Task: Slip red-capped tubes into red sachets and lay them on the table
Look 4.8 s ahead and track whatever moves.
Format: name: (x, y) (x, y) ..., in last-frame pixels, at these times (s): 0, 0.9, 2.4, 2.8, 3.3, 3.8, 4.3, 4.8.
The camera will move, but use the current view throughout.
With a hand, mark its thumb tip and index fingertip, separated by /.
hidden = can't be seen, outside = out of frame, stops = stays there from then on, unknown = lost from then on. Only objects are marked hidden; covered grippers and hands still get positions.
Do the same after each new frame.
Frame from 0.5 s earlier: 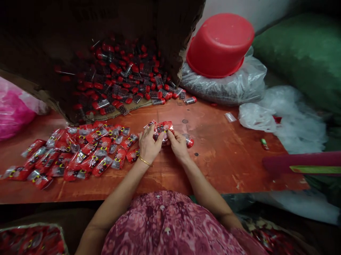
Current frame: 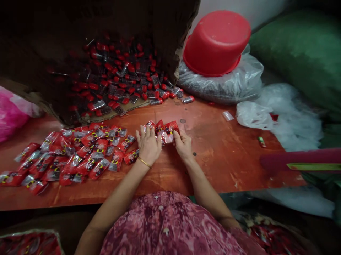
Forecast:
red-capped clear tube: (187, 144) (187, 148) (183, 151) (173, 156) (171, 158) (171, 150) (168, 150) (167, 150)
red printed sachet: (170, 128) (162, 139) (161, 142) (162, 143) (163, 145) (164, 143) (157, 140) (153, 140)
left hand: (159, 136)/(154, 129) (162, 136)/(161, 141) (161, 139)/(160, 144) (160, 139)/(161, 145) (161, 137)/(162, 145) (163, 140)/(163, 145) (163, 139)/(164, 144) (163, 142)/(162, 142)
right hand: (173, 130)/(175, 140) (192, 148)/(185, 145) (181, 154)/(182, 149) (177, 162)/(172, 149) (177, 164)/(170, 153) (174, 158)/(171, 144) (165, 155)/(165, 142) (164, 155)/(165, 144)

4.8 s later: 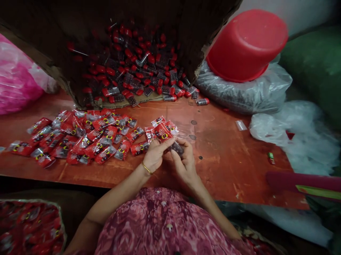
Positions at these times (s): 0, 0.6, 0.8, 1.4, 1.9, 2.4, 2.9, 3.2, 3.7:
red-capped clear tube: (176, 147) (173, 144) (173, 145) (176, 146) (186, 150) (185, 153) (187, 157) hidden hidden
red printed sachet: (165, 135) (164, 133) (162, 134) (170, 136) (186, 150) (185, 152) (187, 156) hidden hidden
left hand: (177, 139)/(174, 139) (173, 139)/(174, 140) (172, 138)/(171, 140) (178, 141)/(179, 142) (189, 155)/(189, 152) (185, 156)/(185, 151) (185, 163)/(184, 157) (95, 133)/(93, 134) (132, 137)/(131, 123)
right hand: (173, 152)/(176, 141) (170, 149)/(174, 139) (168, 150)/(171, 141) (180, 149)/(178, 137) (191, 153)/(188, 153) (187, 154)/(186, 157) (187, 158)/(185, 157) (185, 156)/(183, 155) (173, 119)/(171, 117)

